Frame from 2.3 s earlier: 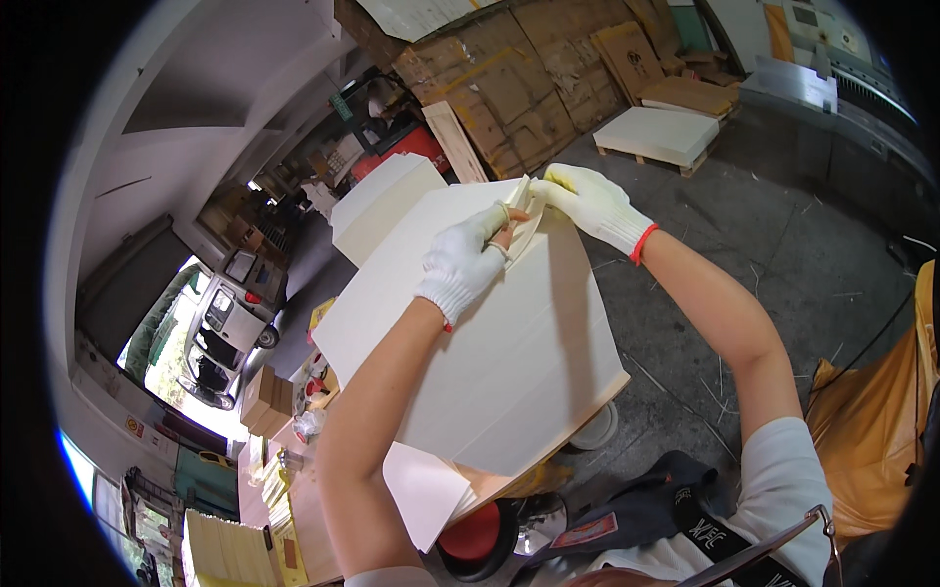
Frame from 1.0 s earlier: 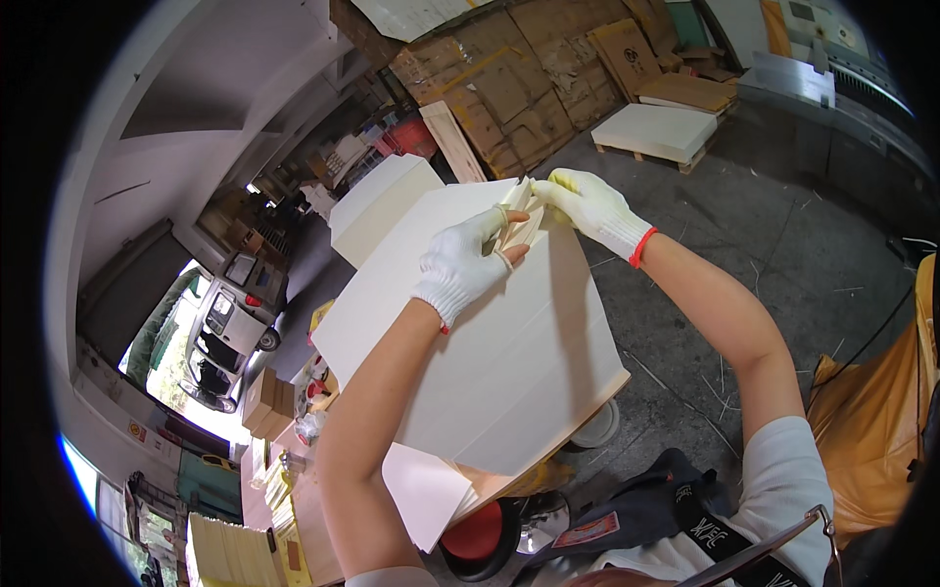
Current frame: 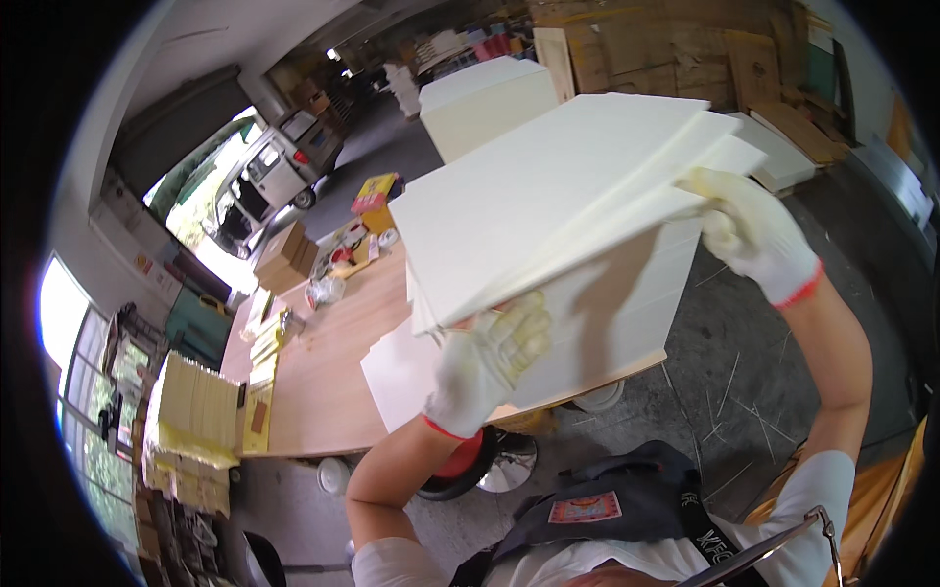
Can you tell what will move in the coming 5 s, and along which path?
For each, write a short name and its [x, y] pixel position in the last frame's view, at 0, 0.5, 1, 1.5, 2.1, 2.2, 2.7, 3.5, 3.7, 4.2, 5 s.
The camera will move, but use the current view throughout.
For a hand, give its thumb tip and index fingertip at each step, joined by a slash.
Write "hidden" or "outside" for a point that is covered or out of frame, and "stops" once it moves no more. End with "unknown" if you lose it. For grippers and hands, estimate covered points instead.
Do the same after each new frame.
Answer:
bunch of white paper sheets: [551, 191] [517, 245] [321, 314] [409, 384] [412, 384] [411, 385] [410, 385] [418, 392] stops
bunch of white paper sheets: hidden hidden [548, 200] [548, 200] [548, 200] [548, 200] [548, 200] [548, 200] [548, 200] [495, 165] [496, 169]
left hand: [471, 300]/[511, 284] [417, 347]/[429, 329] [368, 413]/[373, 394] [435, 417]/[439, 413] [435, 434]/[444, 429] [429, 434]/[437, 429] [434, 433]/[435, 434] [359, 390]/[349, 366] [467, 206]/[484, 171] [606, 180]/[607, 166] [632, 182]/[627, 146]
right hand: [704, 180]/[683, 189] [759, 167]/[715, 187] [409, 416]/[413, 390] [457, 401]/[460, 399] [467, 397]/[479, 386] [461, 405]/[476, 392] [458, 408]/[473, 394] [532, 442]/[525, 431] [665, 240]/[653, 242] [660, 155]/[692, 163] [678, 118]/[679, 154]

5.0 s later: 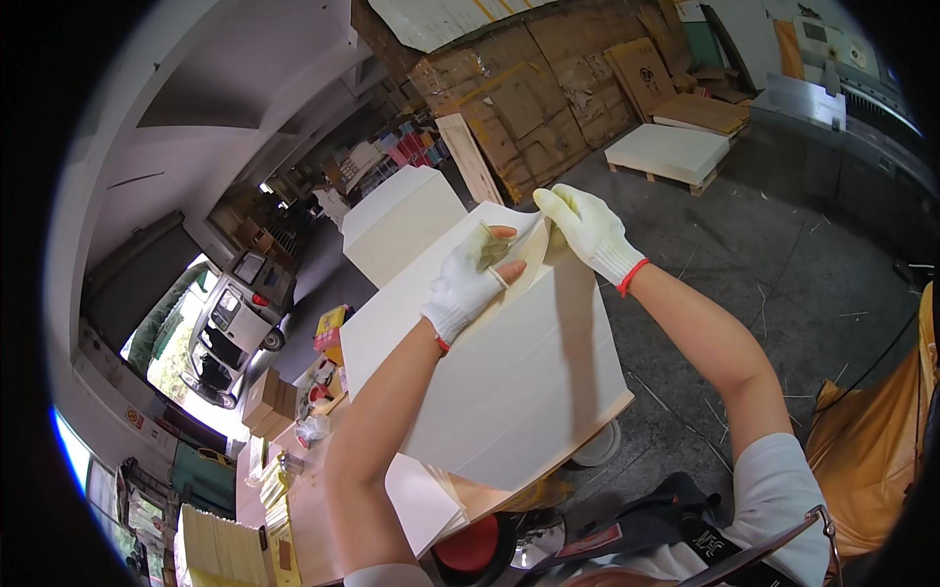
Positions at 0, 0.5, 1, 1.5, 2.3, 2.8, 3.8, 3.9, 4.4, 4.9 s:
left hand: [521, 267]/[510, 234] [521, 265]/[514, 247] [511, 257]/[514, 232] [516, 260]/[517, 236] [522, 273]/[531, 239] [516, 258]/[521, 221] [516, 255]/[515, 228] [516, 257]/[518, 236] [518, 258]/[524, 240] [533, 268]/[527, 246]
right hand: [539, 192]/[558, 220] [543, 195]/[561, 220] [541, 198]/[559, 221] [541, 200]/[555, 220] [550, 199]/[564, 213] [556, 243]/[581, 236] [546, 202]/[561, 226] stops

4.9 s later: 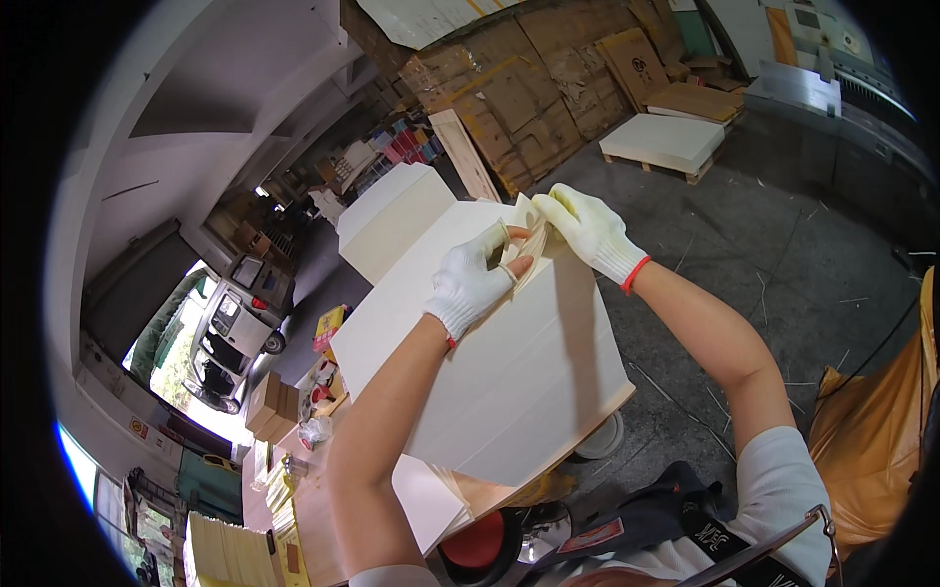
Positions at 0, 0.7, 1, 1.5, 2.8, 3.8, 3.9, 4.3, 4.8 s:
left hand: [527, 261]/[521, 240] [514, 256]/[526, 246] [525, 262]/[524, 241] [514, 268]/[519, 230] [512, 246]/[513, 224] [524, 257]/[527, 243] [523, 257]/[528, 243] [512, 253]/[531, 244] [531, 266]/[530, 242]

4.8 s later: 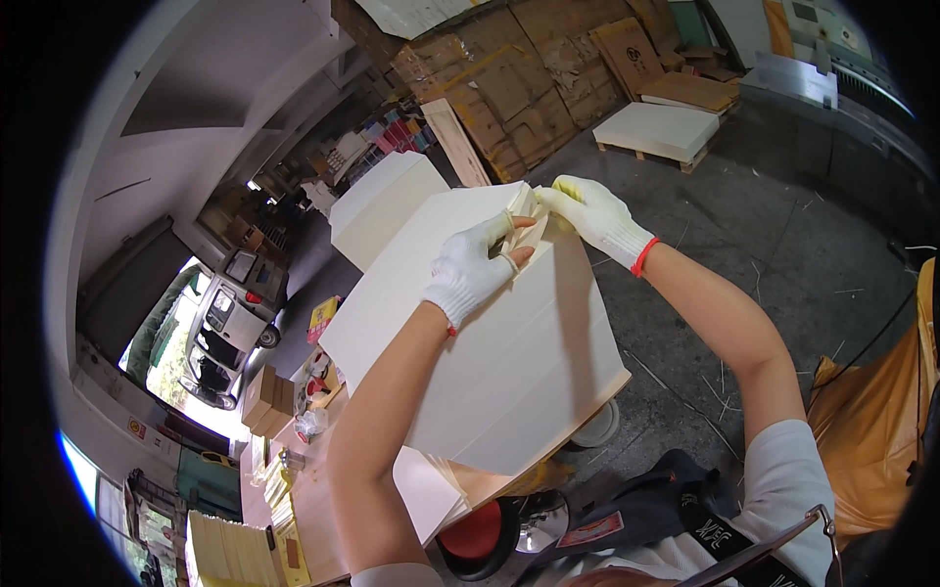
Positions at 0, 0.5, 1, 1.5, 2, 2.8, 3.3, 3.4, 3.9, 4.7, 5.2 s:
bunch of white paper sheets: [411, 269] [420, 270] [413, 273] [426, 287] [495, 338] [343, 471] [411, 482] [415, 476] [421, 487] stops
bunch of white paper sheets: hidden hidden hidden hidden hidden [451, 304] [451, 304] [451, 304] [451, 304] [407, 277] [411, 280]
left hand: [526, 250]/[524, 226] [521, 254]/[532, 213] [514, 252]/[502, 214] [487, 404]/[487, 378] [419, 430]/[435, 415] [406, 527]/[404, 524] [442, 514]/[445, 513] [440, 513]/[445, 510] [369, 503]/[349, 490] [498, 256]/[503, 241] [512, 248]/[510, 223]
right hand: [539, 194]/[558, 213] [564, 184]/[583, 194] [541, 190]/[537, 213] [490, 235]/[489, 245] [641, 222]/[621, 245] [412, 497]/[424, 490] [452, 483]/[466, 484] [452, 480]/[465, 481] [551, 477]/[555, 474] [529, 219]/[558, 204] [528, 181]/[546, 208]

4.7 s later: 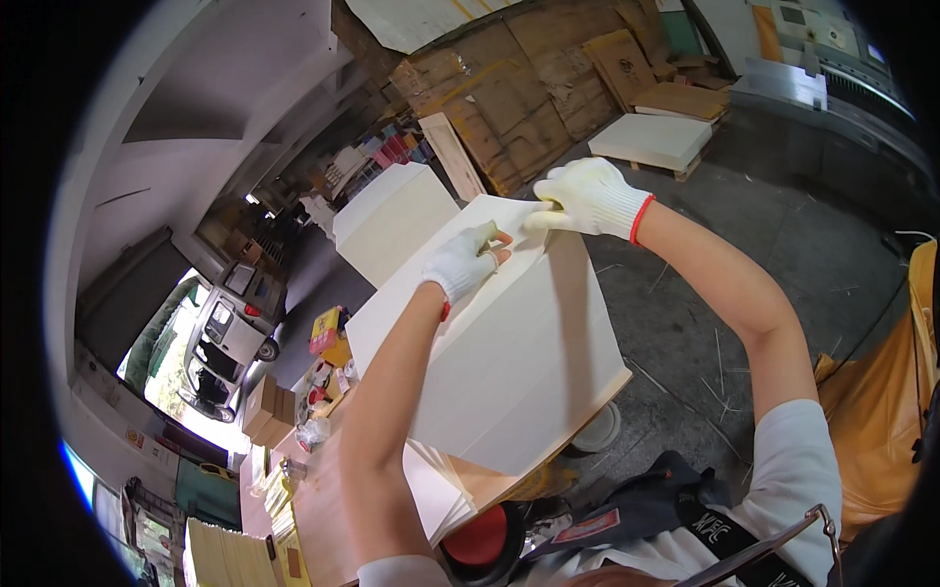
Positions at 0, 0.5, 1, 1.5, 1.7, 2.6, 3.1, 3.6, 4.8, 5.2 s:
left hand: [503, 256]/[507, 243] [516, 247]/[514, 225] [502, 236]/[501, 207] [517, 245]/[514, 225] [506, 242]/[511, 225] [511, 247]/[519, 233] [527, 257]/[521, 234] [520, 256]/[521, 213] [513, 242]/[518, 220] [528, 257]/[525, 232]
right hand: [532, 219]/[559, 206] [531, 184]/[548, 210] [537, 187]/[550, 209] [535, 188]/[550, 209] [536, 190]/[549, 208] [542, 208]/[558, 206] [542, 193]/[556, 215] [554, 227]/[580, 224] [541, 193]/[553, 212] [542, 194]/[553, 212]

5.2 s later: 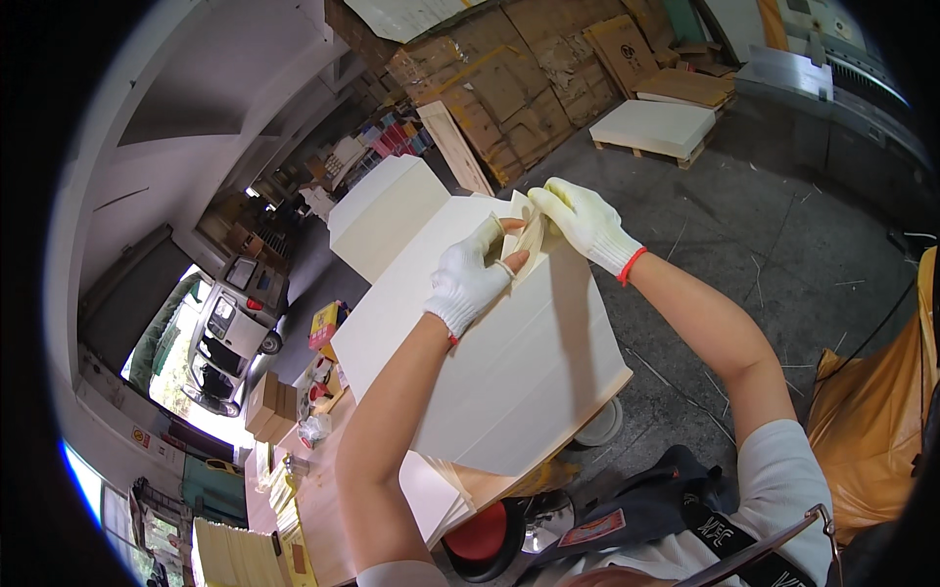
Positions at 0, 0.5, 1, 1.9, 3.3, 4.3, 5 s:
left hand: [519, 260]/[517, 232] [522, 258]/[519, 233] [503, 248]/[520, 226] [519, 267]/[526, 230] [524, 250]/[521, 227] [523, 250]/[528, 228] [515, 250]/[529, 242]
right hand: [534, 193]/[547, 210] [531, 195]/[549, 211] [547, 222]/[576, 216] [539, 195]/[557, 211] [540, 197]/[551, 216] [536, 197]/[551, 215] [544, 209]/[557, 219]

